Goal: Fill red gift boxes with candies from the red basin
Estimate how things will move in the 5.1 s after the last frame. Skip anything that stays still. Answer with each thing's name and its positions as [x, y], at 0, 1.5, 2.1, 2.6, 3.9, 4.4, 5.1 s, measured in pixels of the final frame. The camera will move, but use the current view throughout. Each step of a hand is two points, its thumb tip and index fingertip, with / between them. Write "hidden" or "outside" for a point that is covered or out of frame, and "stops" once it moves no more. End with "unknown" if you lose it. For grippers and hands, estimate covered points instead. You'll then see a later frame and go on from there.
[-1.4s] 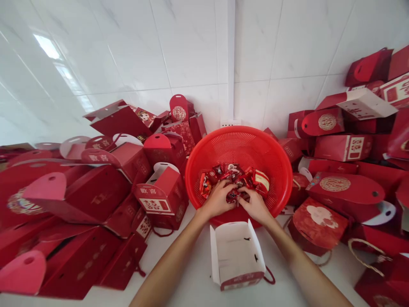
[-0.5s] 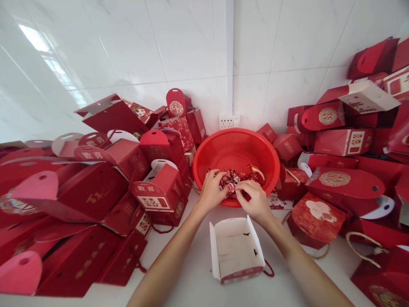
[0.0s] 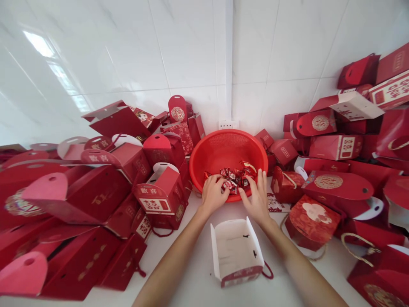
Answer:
red snack packet with cartoon print: hidden [246, 170] [238, 195] [238, 192] [240, 183] stops
left hand: [226, 186]/[227, 181] [244, 161]/[245, 163] [237, 182]/[228, 193] [233, 183]/[226, 194] [237, 186]/[233, 186] [234, 184]/[232, 186] [235, 185]/[231, 190]
right hand: [242, 189]/[245, 176] [249, 190]/[245, 183] [242, 188]/[239, 190] [248, 185]/[247, 185] [250, 185]/[250, 184] [251, 184]/[250, 183] [253, 182]/[252, 188]

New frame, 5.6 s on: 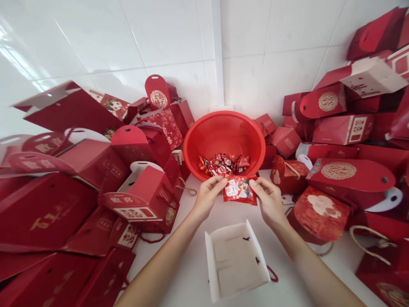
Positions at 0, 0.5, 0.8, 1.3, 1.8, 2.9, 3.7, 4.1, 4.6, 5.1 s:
red snack packet with cartoon print: [240, 189] [239, 189] [241, 190] [242, 194] [231, 210] [230, 211] [232, 209] [234, 209] [235, 208] [239, 211]
left hand: [230, 180]/[227, 183] [230, 181]/[224, 186] [231, 182]/[225, 188] [230, 184]/[225, 185] [225, 173]/[226, 173] [243, 153]/[236, 162] [221, 156]/[219, 162] [224, 167]/[225, 163] [234, 178]/[237, 171] [242, 180]/[243, 180]
right hand: [250, 181]/[252, 191] [249, 180]/[251, 182] [249, 180]/[252, 183] [253, 183]/[255, 186] [233, 197]/[236, 200] [233, 198]/[233, 199] [233, 197]/[235, 199] [234, 195]/[236, 198] stops

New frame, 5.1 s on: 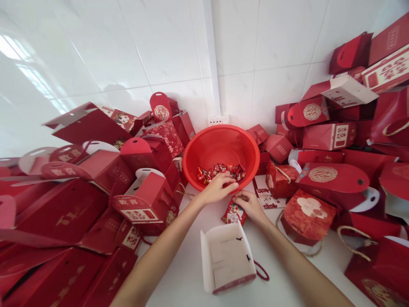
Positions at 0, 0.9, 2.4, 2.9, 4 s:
red plastic basin: [220, 159] [222, 165] [218, 171] stops
red snack packet with cartoon print: [234, 213] [234, 216] [237, 180] [225, 171] [242, 168]
left hand: [236, 184]/[238, 184] [223, 178]/[221, 171] [212, 175]/[216, 170] [219, 170]/[222, 170] [222, 198]/[223, 189]
right hand: [232, 198]/[234, 200] [230, 202]/[232, 204] [241, 164]/[246, 168] [223, 169]/[227, 164] [239, 160]/[242, 159]

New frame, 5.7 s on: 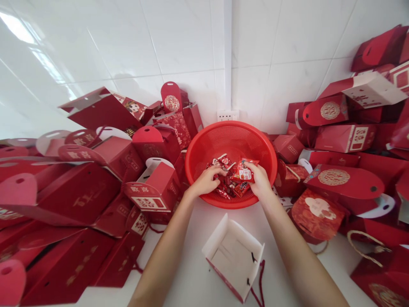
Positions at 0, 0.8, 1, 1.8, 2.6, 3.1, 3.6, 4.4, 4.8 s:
red snack packet with cartoon print: [245, 171] [243, 170] [241, 171] [242, 170] [243, 171] [241, 171] [240, 175] [236, 181] [240, 180]
red packet with white dots: [223, 162] [223, 166] [224, 162] [220, 172] hidden hidden hidden hidden hidden
left hand: [215, 181]/[228, 174] [222, 163]/[220, 170] [220, 163]/[221, 160] [220, 170]/[217, 178] [220, 191]/[228, 184] [225, 175]/[226, 179] [227, 167]/[225, 166] [230, 169]/[227, 169] [234, 177]/[230, 178]

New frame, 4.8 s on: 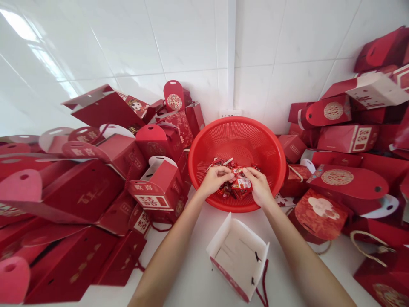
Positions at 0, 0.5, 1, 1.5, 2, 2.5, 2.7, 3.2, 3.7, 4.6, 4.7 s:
red snack packet with cartoon print: [243, 179] [247, 181] [253, 183] [255, 184] [255, 184] stops
dark red packet with white label: hidden hidden hidden hidden [233, 172] [231, 168] [234, 169] [238, 172] [241, 176] [249, 174] [248, 175]
left hand: [237, 176]/[233, 177] [234, 185]/[236, 186] [227, 189]/[235, 187] [230, 193]/[229, 184] [235, 179]/[231, 180] [233, 175]/[233, 168] [232, 176]/[237, 167] [246, 177]/[244, 165] [250, 180]/[248, 165] stops
right hand: [241, 169]/[241, 172] [245, 171]/[247, 178] [252, 175]/[251, 179] [255, 176]/[251, 178] [257, 175]/[254, 178] [263, 174]/[261, 178] [263, 175]/[259, 177] [259, 175]/[254, 177] stops

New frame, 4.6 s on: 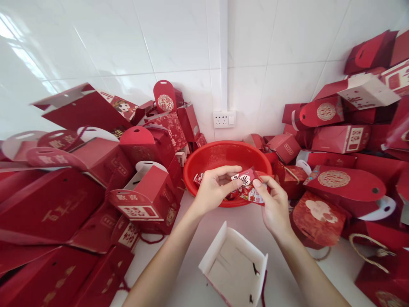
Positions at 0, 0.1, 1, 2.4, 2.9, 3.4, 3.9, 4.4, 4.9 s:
open red gift box with white interior: [233, 268] [233, 268] [233, 268] [227, 233] [226, 236] stops
dark red packet with white label: [244, 179] [244, 180] [245, 180] [248, 178] [243, 183] [220, 204] [220, 248] stops
small red and gold candy: hidden hidden hidden hidden hidden hidden [236, 192] [234, 205] [213, 239]
left hand: [246, 183]/[243, 171] [246, 183]/[242, 171] [246, 183]/[241, 172] [219, 201]/[217, 211] [232, 183]/[235, 187] [222, 197]/[228, 195] [234, 200]/[240, 197] [231, 211]/[239, 204] [234, 194]/[239, 180]
right hand: [254, 180]/[252, 181] [254, 181]/[252, 182] [255, 181]/[252, 182] [259, 179]/[257, 180] [254, 180]/[253, 181] [243, 189]/[242, 188] [241, 190]/[239, 188] [253, 185]/[247, 187] [253, 188]/[250, 174]

